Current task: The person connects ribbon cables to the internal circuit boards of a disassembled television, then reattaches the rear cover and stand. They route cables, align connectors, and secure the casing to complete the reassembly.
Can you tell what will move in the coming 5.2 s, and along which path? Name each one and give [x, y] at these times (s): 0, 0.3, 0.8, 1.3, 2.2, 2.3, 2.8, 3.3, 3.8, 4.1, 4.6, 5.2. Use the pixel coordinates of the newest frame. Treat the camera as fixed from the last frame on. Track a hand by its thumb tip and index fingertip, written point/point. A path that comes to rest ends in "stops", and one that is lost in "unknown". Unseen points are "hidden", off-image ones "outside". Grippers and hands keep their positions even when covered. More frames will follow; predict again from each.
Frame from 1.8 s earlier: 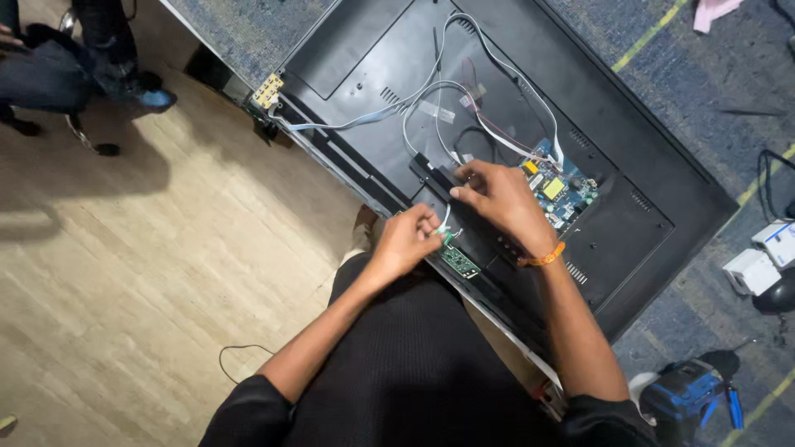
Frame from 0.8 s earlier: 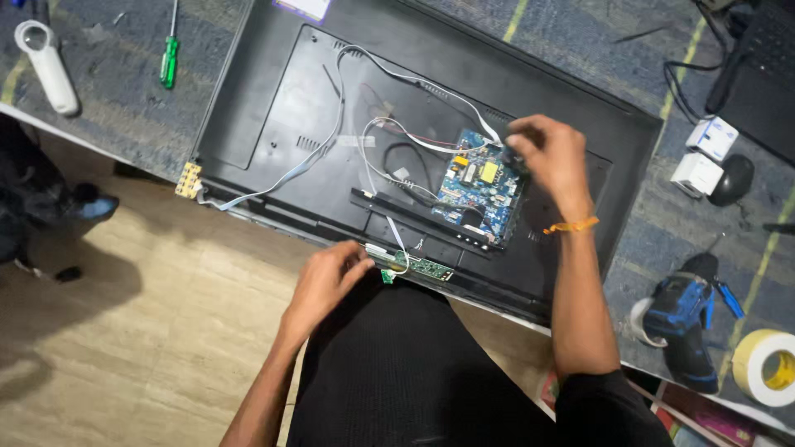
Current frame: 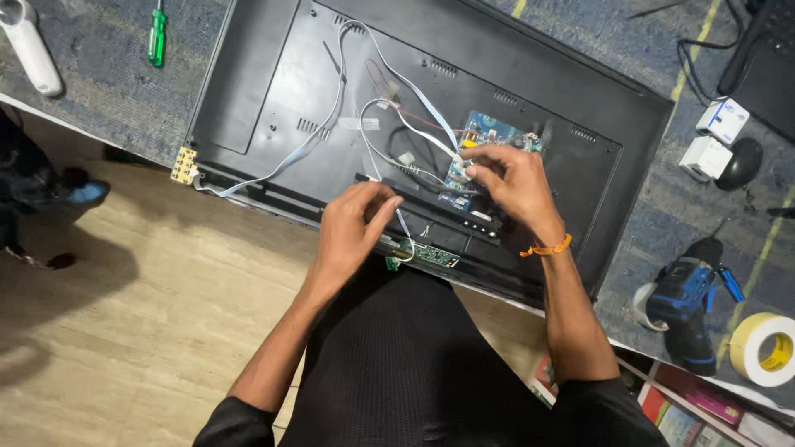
small green circuit board with white ribbon cable: [393, 263] [393, 263] [393, 263] [393, 263] [393, 263] [393, 263] [393, 263] [393, 263] [393, 263] [393, 263] [393, 263] [433, 225]
long grey-white ribbon cable: [353, 24] [332, 19] [324, 7] [327, 2] outside stops
left hand: [398, 201]/[387, 197] [362, 186]/[353, 183] [349, 156]/[343, 157] [385, 135]/[392, 111] [474, 99]/[473, 77] [497, 103]/[498, 67] [524, 115]/[518, 82] [435, 103]/[427, 89] [404, 139]/[399, 131] [354, 45]/[348, 31] [331, 36]/[319, 31] outside
right hand: [469, 171]/[465, 151] [430, 167]/[426, 152] [423, 147]/[421, 138] [427, 135]/[426, 124] [517, 64]/[522, 49] [574, 60]/[580, 51] [585, 94]/[591, 89] [587, 123]/[593, 124] [597, 126]/[603, 125] [528, 134]/[531, 130] [386, 157]/[399, 145] [402, 195]/[407, 190]

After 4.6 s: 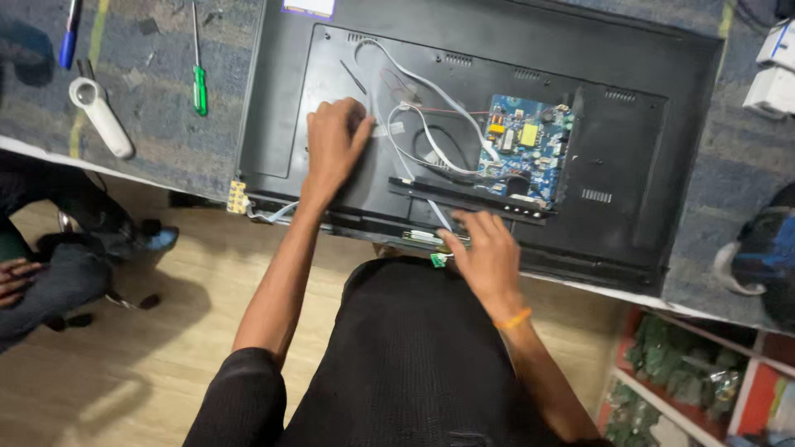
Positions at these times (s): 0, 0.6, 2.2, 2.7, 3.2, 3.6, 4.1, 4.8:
small green circuit board with white ribbon cable: [439, 260] [496, 268] [399, 246] [399, 246] [458, 254] [466, 267] [463, 262] [428, 262]
left hand: [373, 120]/[361, 118] [321, 84]/[311, 57] [296, 148]/[298, 140] [305, 145]/[308, 137] [313, 156]/[316, 151] [351, 180]/[354, 174] [412, 252]/[415, 239] [398, 257]/[396, 253]
right hand: [445, 231]/[457, 218] [465, 263]/[470, 256] unknown

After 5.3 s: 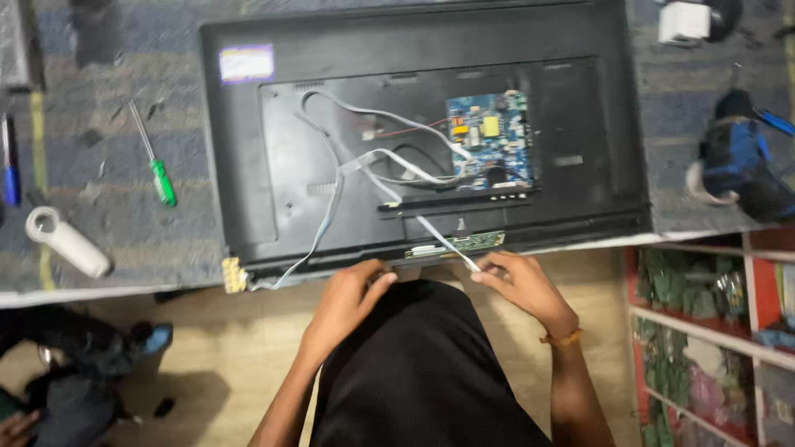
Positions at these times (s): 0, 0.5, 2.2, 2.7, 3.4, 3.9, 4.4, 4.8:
long grey-white ribbon cable: [313, 93] [313, 93] [313, 93] [313, 93] [313, 93] [313, 93] [313, 93] [336, 65]
left hand: [394, 276]/[387, 274] [326, 179]/[322, 170] [314, 143]/[289, 113] [330, 152]/[310, 132] [317, 178]/[313, 170] [315, 179]/[302, 176] [322, 172]/[308, 167] [313, 169]/[304, 166]
right hand: [473, 277]/[476, 269] [511, 272]/[513, 264] unknown

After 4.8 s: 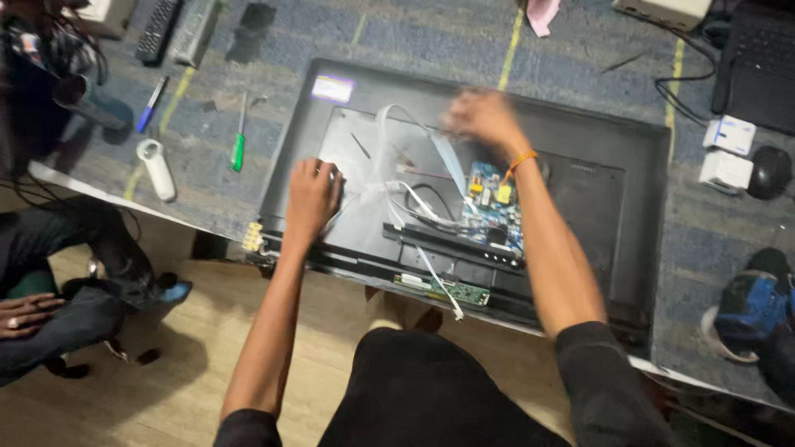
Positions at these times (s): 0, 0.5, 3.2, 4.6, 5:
long grey-white ribbon cable: [391, 108] [340, 124] stops
left hand: [341, 177]/[334, 172] [337, 172]/[330, 166] [353, 156]/[349, 151] outside outside
right hand: [463, 78]/[450, 86] [487, 55]/[478, 55] [541, 261]/[555, 253] [231, 357]/[224, 348] [252, 334]/[247, 328]

